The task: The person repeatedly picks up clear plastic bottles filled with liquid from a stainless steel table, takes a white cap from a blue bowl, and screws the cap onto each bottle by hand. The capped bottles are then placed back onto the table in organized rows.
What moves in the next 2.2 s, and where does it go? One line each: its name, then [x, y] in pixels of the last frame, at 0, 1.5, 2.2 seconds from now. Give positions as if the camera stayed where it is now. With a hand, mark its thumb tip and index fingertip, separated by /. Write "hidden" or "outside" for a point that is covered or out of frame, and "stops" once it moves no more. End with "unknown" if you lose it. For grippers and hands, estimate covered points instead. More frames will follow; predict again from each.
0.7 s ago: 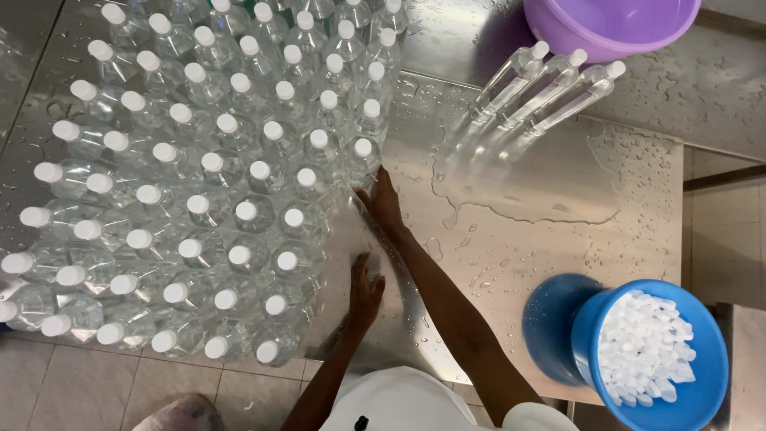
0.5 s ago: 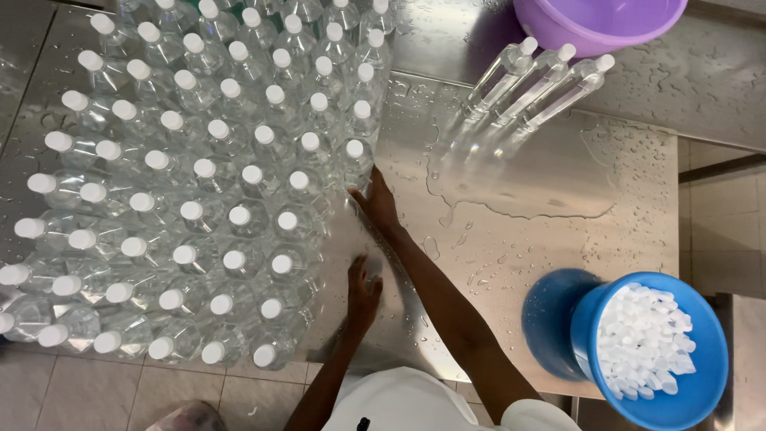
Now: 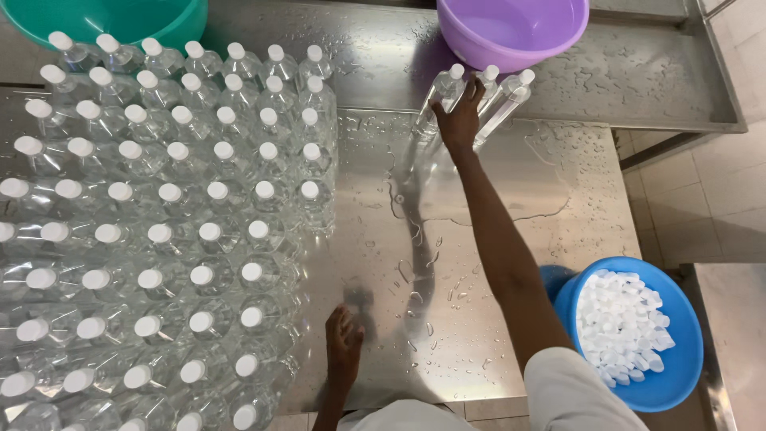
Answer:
clear plastic bottle with white cap: [439, 102] [457, 345] [446, 324]
left hand: [361, 329]/[343, 306] [471, 352]/[469, 316] [462, 345]/[447, 289]
right hand: [428, 104]/[471, 77] [440, 359]/[448, 305] [450, 325]/[449, 295]

